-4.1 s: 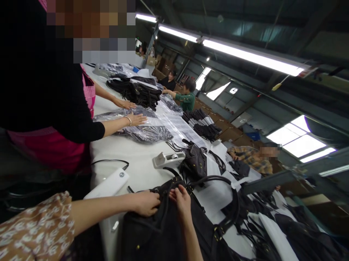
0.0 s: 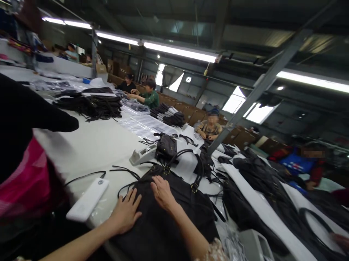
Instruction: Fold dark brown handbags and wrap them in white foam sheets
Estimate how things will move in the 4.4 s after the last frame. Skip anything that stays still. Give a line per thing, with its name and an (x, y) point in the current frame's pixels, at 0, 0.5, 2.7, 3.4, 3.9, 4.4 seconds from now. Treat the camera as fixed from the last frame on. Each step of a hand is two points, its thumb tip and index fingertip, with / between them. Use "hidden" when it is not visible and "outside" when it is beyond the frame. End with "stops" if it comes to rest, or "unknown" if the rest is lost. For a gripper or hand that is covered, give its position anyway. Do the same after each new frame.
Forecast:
dark brown handbag: (166, 221) (161, 233) (162, 233) (169, 227) (173, 210) (173, 204)
left hand: (140, 211)/(141, 195) (139, 213)/(139, 197) outside (162, 179)/(158, 166) (162, 172)/(158, 172) (157, 169)/(157, 166)
right hand: (153, 184)/(151, 178) outside/(184, 244) unknown

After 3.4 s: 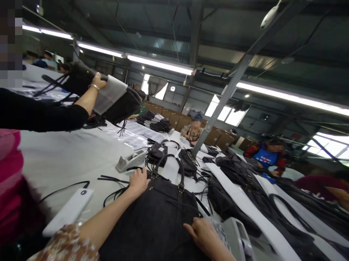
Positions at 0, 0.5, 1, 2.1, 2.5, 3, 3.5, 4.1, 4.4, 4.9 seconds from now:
dark brown handbag: (155, 221) (159, 207) (160, 204) (152, 197) (152, 196) (152, 202) (161, 199) (158, 196) (159, 202) (151, 228)
white foam strip: (171, 168) (171, 168) (171, 168) (171, 168) (171, 168) (164, 185) (172, 165) (173, 162) (173, 160) (161, 203)
left hand: (148, 179)/(144, 168) (149, 174)/(145, 175) (144, 172)/(144, 170) (165, 204)/(167, 195) (164, 204)/(167, 194) (164, 203)/(166, 192) (167, 182)/(166, 177) (167, 181)/(165, 179) (166, 180)/(164, 180) (158, 182)/(161, 180)
right hand: (187, 223)/(193, 237) (167, 214)/(169, 221) (110, 220)/(116, 205) unknown

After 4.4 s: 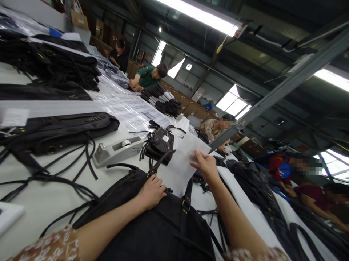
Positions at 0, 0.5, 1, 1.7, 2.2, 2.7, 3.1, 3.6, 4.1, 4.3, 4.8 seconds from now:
dark brown handbag: (150, 228) outside stops
white foam strip: (183, 163) (153, 234) (149, 257) outside outside outside outside outside outside outside outside
left hand: (167, 193)/(163, 189) (153, 196)/(159, 191) outside unknown
right hand: (195, 151)/(193, 153) outside outside unknown

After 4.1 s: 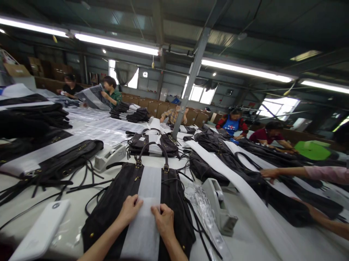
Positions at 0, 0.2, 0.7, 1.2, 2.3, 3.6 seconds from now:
dark brown handbag: (142, 212) (142, 212) (142, 212) (141, 212) (140, 202) (144, 198)
white foam strip: (146, 209) (146, 210) (143, 212) outside stops
left hand: (142, 198)/(139, 204) (142, 199)/(140, 200) (134, 196)/(134, 200) (99, 230)/(106, 202) (101, 193)/(100, 195) (121, 214)/(116, 207)
right hand: (154, 206)/(158, 216) (154, 206)/(155, 213) (151, 224)/(150, 225) (181, 239)/(185, 214) (169, 215)/(177, 195) (163, 215)/(169, 215)

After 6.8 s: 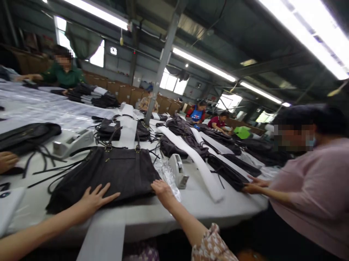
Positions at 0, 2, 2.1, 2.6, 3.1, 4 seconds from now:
dark brown handbag: (109, 176) (121, 159) (121, 158) (121, 158) (120, 158) (117, 161)
right hand: (153, 188)/(152, 188) (101, 162)/(96, 163) (97, 168)/(92, 165) (93, 190)/(83, 174) (102, 185)/(84, 173) (95, 199)/(79, 188)

